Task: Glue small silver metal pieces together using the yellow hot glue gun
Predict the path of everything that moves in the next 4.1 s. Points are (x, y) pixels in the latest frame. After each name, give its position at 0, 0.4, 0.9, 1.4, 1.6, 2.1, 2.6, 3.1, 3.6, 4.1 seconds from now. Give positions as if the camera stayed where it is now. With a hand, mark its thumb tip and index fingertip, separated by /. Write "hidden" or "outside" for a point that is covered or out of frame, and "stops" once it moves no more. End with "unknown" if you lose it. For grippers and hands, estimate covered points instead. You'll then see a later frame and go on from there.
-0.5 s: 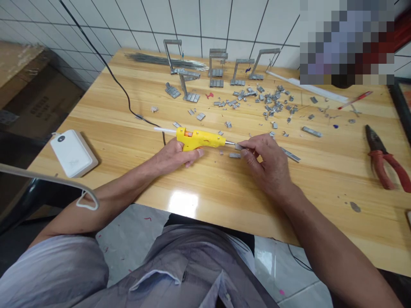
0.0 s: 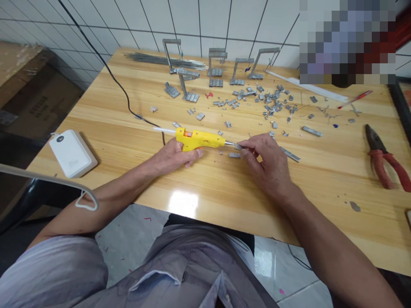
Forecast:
yellow hot glue gun: (197, 139) (197, 139) (197, 138) (197, 139) (197, 138) (200, 138) (120, 39) (144, 86) (143, 91) (143, 91)
small silver metal piece: (238, 146) (238, 146) (238, 146) (239, 146) (240, 146) (253, 140) (246, 141) (252, 135) (260, 151) (246, 161)
left hand: (204, 154)/(190, 162) (204, 154)/(189, 162) (203, 153)/(187, 163) (203, 154)/(187, 163) (203, 154)/(188, 163) (205, 154)/(193, 161) (137, 63)/(126, 59) (149, 85)/(134, 86) (234, 158)/(234, 150) (234, 162)/(235, 162)
right hand: (244, 149)/(237, 149) (244, 150)/(236, 148) (244, 150)/(236, 148) (245, 149)/(237, 148) (245, 149)/(237, 147) (255, 145)/(249, 140) (250, 145)/(244, 141) (257, 140)/(251, 137) (264, 153)/(259, 152) (253, 162)/(247, 160)

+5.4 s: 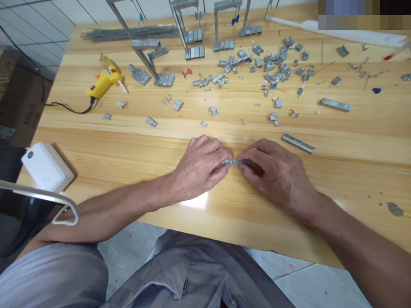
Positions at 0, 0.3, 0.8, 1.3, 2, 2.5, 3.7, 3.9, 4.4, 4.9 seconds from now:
left hand: (227, 162)/(227, 164) (228, 162)/(229, 163) (228, 162)/(229, 165) (228, 162)/(229, 165) (228, 162)/(229, 165) (228, 162)/(229, 164) (228, 163)/(228, 162) (229, 162)/(228, 163) (228, 165)/(232, 160) (229, 174)/(234, 157)

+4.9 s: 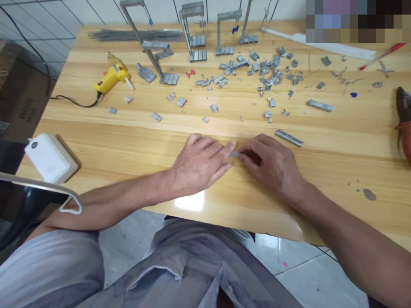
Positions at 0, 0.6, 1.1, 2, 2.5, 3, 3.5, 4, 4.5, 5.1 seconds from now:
small silver metal piece: (230, 154) (229, 155) (230, 154) (229, 154) (232, 153) (231, 154) (220, 154) stops
left hand: (229, 164)/(233, 149) (228, 167)/(231, 154) (231, 158)/(228, 151) (230, 154)/(226, 154) (229, 154)/(229, 155) (232, 157)/(235, 144) (211, 137)/(224, 137) (213, 130)/(226, 130) (216, 133)/(228, 133) (213, 131)/(223, 132)
right hand: (243, 153)/(240, 154) (243, 153)/(240, 153) (249, 154)/(243, 150) (246, 154)/(242, 154) (246, 154)/(241, 156) (249, 153)/(245, 148) (289, 118)/(290, 119) (240, 159)/(237, 150) (238, 156)/(234, 152) (239, 155)/(238, 156)

